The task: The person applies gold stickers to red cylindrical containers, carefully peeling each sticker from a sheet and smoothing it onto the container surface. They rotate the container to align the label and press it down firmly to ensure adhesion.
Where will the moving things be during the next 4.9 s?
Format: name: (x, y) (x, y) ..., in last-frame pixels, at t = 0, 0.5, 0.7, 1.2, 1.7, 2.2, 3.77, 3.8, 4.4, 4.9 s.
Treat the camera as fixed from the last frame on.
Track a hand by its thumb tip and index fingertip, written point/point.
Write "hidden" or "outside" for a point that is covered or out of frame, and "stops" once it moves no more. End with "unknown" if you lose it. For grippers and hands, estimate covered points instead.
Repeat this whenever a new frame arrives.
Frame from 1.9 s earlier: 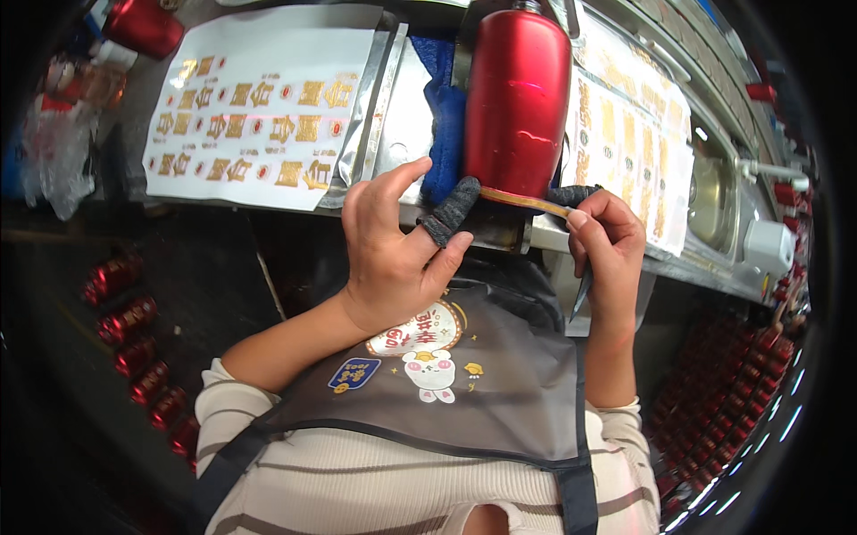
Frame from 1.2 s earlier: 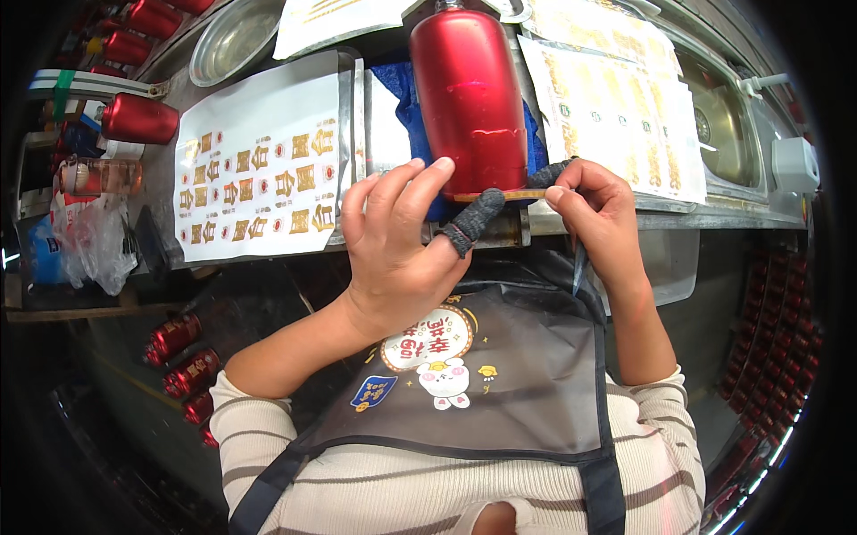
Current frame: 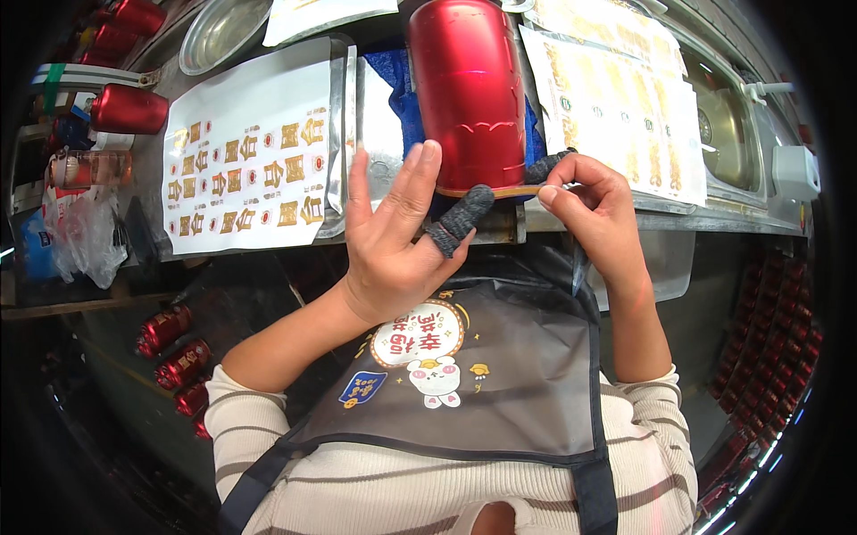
thin gold strip sticker: (498, 193) (507, 191) (484, 196) (493, 193) (478, 195) (501, 191) (479, 198) (479, 197) (491, 191) (477, 198)
blue plastic scraper: (580, 272) (571, 262) (572, 272) (576, 272) (567, 276) (575, 266) (568, 275) (567, 278) (565, 264) (552, 277)
left hand: (447, 230)/(468, 193) (483, 194)/(481, 153) (457, 220)/(443, 171) (447, 223)/(466, 196) (459, 212)/(437, 150) (455, 222)/(476, 196) (453, 231)/(432, 179) (450, 235)/(430, 185) (485, 206)/(501, 169) (443, 237)/(424, 193)
right hand: (541, 191)/(551, 197) (535, 194)/(540, 195) (535, 196)/(543, 198) (544, 190)/(548, 196) (530, 196)/(540, 200) (540, 190)/(544, 195) (532, 195)/(538, 197) (533, 195)/(539, 197) (530, 189)/(531, 189) (523, 195)/(528, 196)

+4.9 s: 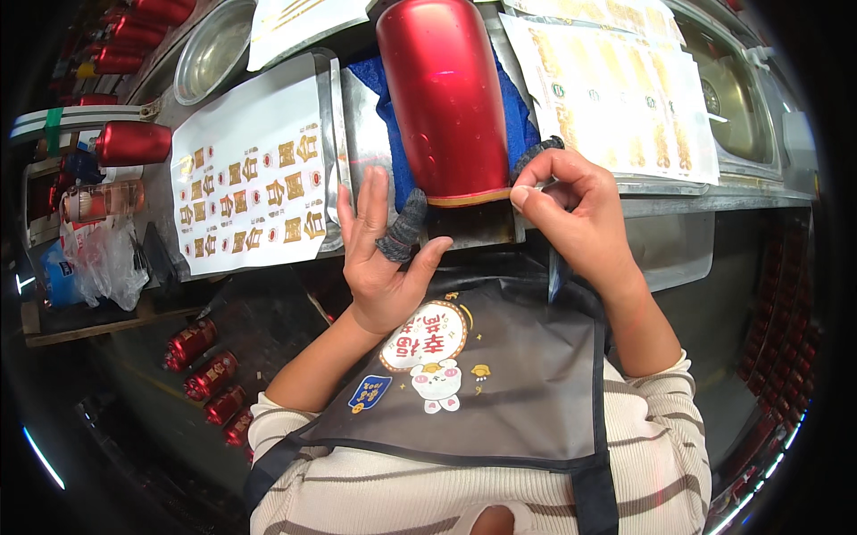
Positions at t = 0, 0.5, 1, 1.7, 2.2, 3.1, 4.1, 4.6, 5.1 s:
red bottle: (443, 96) (446, 95) (444, 97) (439, 98) (435, 98) (423, 99) (436, 100) (434, 100) (426, 100)
blue plastic scraper: (554, 274) (564, 266) (533, 287) (499, 284) (494, 283) (510, 275) (508, 282) (506, 282) (497, 283)
left hand: (444, 240)/(420, 199) (454, 226)/(468, 194) (465, 211)/(427, 146) (435, 206)/(399, 142) (444, 199)/(407, 137) (435, 202)/(389, 135) (417, 192)/(395, 139) (434, 193)/(399, 136) (435, 245)/(407, 197)
right hand: (519, 192)/(524, 192) (523, 185)/(527, 186) (509, 207)/(520, 175) (454, 203)/(517, 149) (456, 200)/(510, 145) (491, 188)/(496, 151) (464, 203)/(506, 144) (478, 194)/(506, 148) (438, 203)/(494, 140)

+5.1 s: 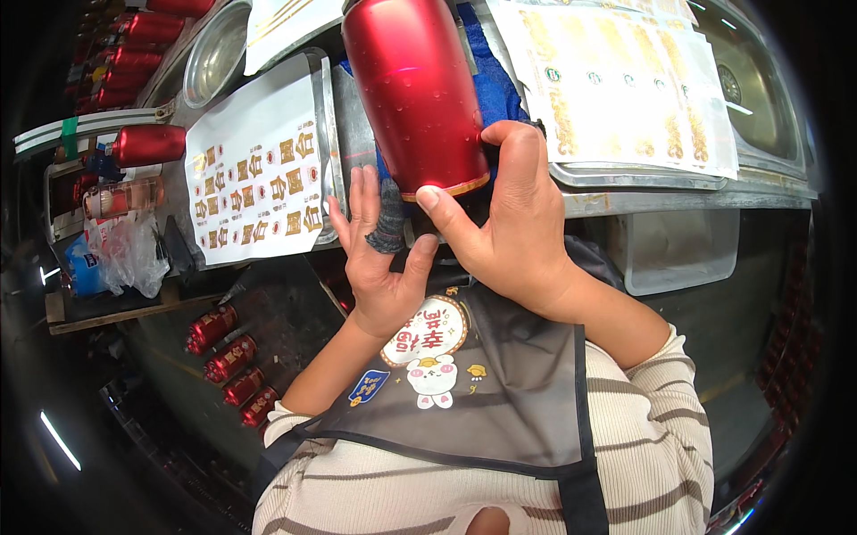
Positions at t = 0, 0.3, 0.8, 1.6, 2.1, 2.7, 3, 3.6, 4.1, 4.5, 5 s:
red bottle: (415, 91) (419, 89) (414, 88) (415, 90) (413, 93) (414, 91) (414, 91) (412, 94) (413, 93) (418, 89) (429, 80)
thin gold strip sticker: (453, 190) (438, 193) (446, 183) (455, 179) (432, 185) (454, 183) (411, 191) (415, 191) (431, 187) (434, 187) (465, 177)
blue plastic scraper: (487, 279) (482, 280) (490, 270) (501, 257) (501, 258) (501, 264) (496, 268) (498, 265) (497, 262) (536, 223) (582, 176)
left hand: (433, 237)/(403, 189) (433, 237)/(410, 189) (427, 229)/(418, 182) (445, 188)/(386, 113) (462, 187)/(397, 120) (436, 185)/(376, 112) (443, 181)/(379, 106) (464, 176)/(408, 106) (446, 209)/(385, 112) (441, 185)/(382, 117) (448, 180)/(377, 100)
right hand: (427, 196)/(485, 129) (451, 185)/(494, 130) (475, 169)/(484, 134) (481, 170)/(490, 152) (478, 172)/(488, 150) (468, 180)/(490, 152) (467, 176)/(488, 152) (480, 175)/(488, 150) (466, 175)/(485, 149) (480, 230)/(460, 206) (476, 232)/(441, 208)

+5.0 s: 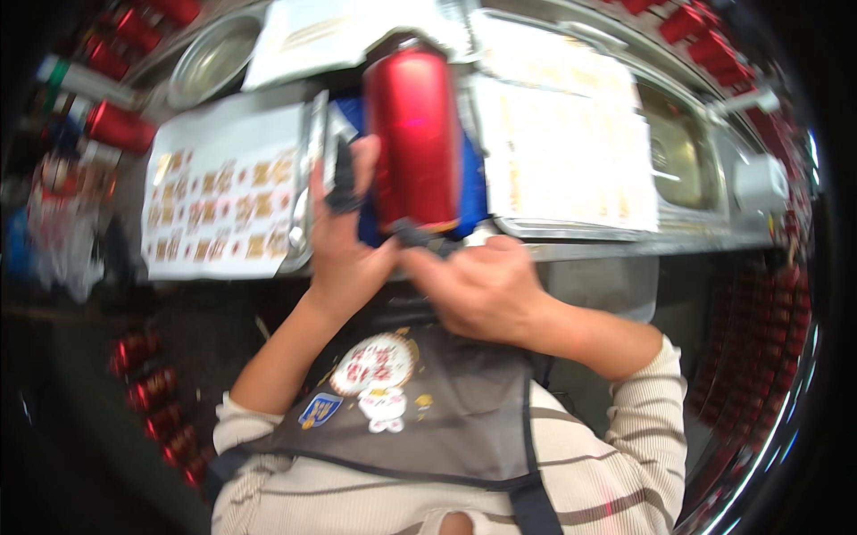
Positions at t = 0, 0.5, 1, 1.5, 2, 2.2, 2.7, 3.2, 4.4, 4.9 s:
thin gold strip sticker: (433, 227) (426, 249) (432, 251) (427, 241) (426, 232) (429, 228) (426, 227) (423, 226) hidden (431, 235)
gold square-emblem sticker: hidden (551, 48) (507, 57) (550, 61) (425, 123) (427, 122) (426, 121) (424, 121) (431, 124) (428, 101)
blue plastic scraper: (531, 231) (563, 197) (543, 91) (622, 124) (529, 148) (518, 163) (500, 228) (497, 223) (402, 225) (411, 109)
left hand: (411, 230)/(365, 145) (443, 245)/(362, 132) (450, 254)/(370, 140) (459, 240)/(382, 132) (437, 176)/(380, 118) (433, 154)/(394, 116) (420, 154)/(394, 120) (419, 148)/(392, 114) (370, 152)/(386, 113) (353, 147)/(377, 113)
right hand: (437, 278)/(411, 253) (545, 124)/(547, 111) (531, 54)/(536, 54) (571, 50)/(578, 52) (440, 98)/(439, 72) (457, 82)/(462, 63) (443, 149)/(478, 113) (440, 140)/(476, 109) (426, 196)/(423, 191) (443, 166)/(434, 149)

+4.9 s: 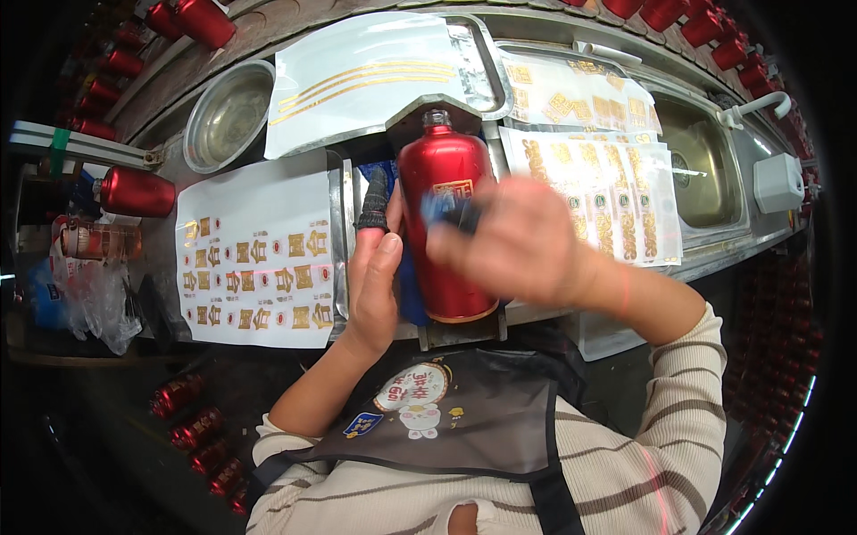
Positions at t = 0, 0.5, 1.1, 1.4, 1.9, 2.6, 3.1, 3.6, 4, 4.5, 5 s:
red bottle: (449, 225) (447, 192) (448, 218) (444, 219) (464, 220) (464, 220) (464, 220) (463, 219) (455, 218) (443, 226) (445, 226)
gold square-emblem sticker: (454, 191) (428, 206) hidden hidden hidden hidden hidden hidden hidden hidden hidden
large gold two-character sticker: (200, 229) (200, 229) (200, 229) (200, 229) (200, 229) (208, 213) (209, 207) (203, 202) (384, 286) (435, 225) (442, 225)
blue plastic scraper: (439, 209) (496, 225) (537, 238) (504, 322) (536, 320) (562, 302) (552, 320) (533, 310) (529, 300) (494, 292) (492, 297)
left hand: (388, 235)/(405, 188) (423, 318)/(377, 208) (454, 303)/(378, 204) (479, 291)/(411, 208) (420, 282)/(375, 214) (191, 184)/(177, 193) (212, 182)/(202, 177) (193, 191)/(182, 180) (361, 249)/(339, 186) (440, 167)/(427, 144) (445, 161)/(433, 139)
right hand: (471, 259)/(463, 255) (462, 274)/(476, 260) (525, 208)/(524, 198) (490, 274)/(502, 229) (522, 269)/(529, 214) (552, 245)/(551, 208) (545, 261)/(541, 230) (499, 305)/(515, 229) (507, 293)/(503, 222) (464, 239)/(489, 174) (460, 244)/(492, 177)

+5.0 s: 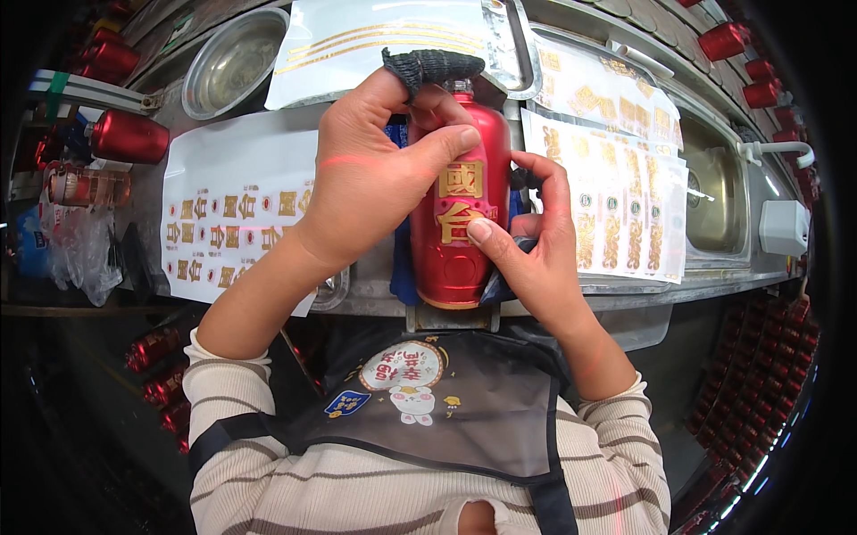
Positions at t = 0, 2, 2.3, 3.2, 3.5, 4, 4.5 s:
blue plastic scraper: (495, 285) (506, 223) (503, 232) (526, 213) (526, 220) (523, 286) (512, 290)
left hand: (471, 130)/(461, 104) (453, 132)/(433, 114) (451, 142)/(430, 126) (473, 115)/(439, 114) (479, 127)/(439, 122) (465, 218)/(425, 194) (450, 213)/(416, 201)
right hand: (472, 223)/(513, 158) (474, 141)/(487, 115) (467, 153)/(486, 125) (488, 127)/(495, 97) (493, 137)/(499, 101) (499, 208)/(518, 149) (491, 215)/(518, 151)

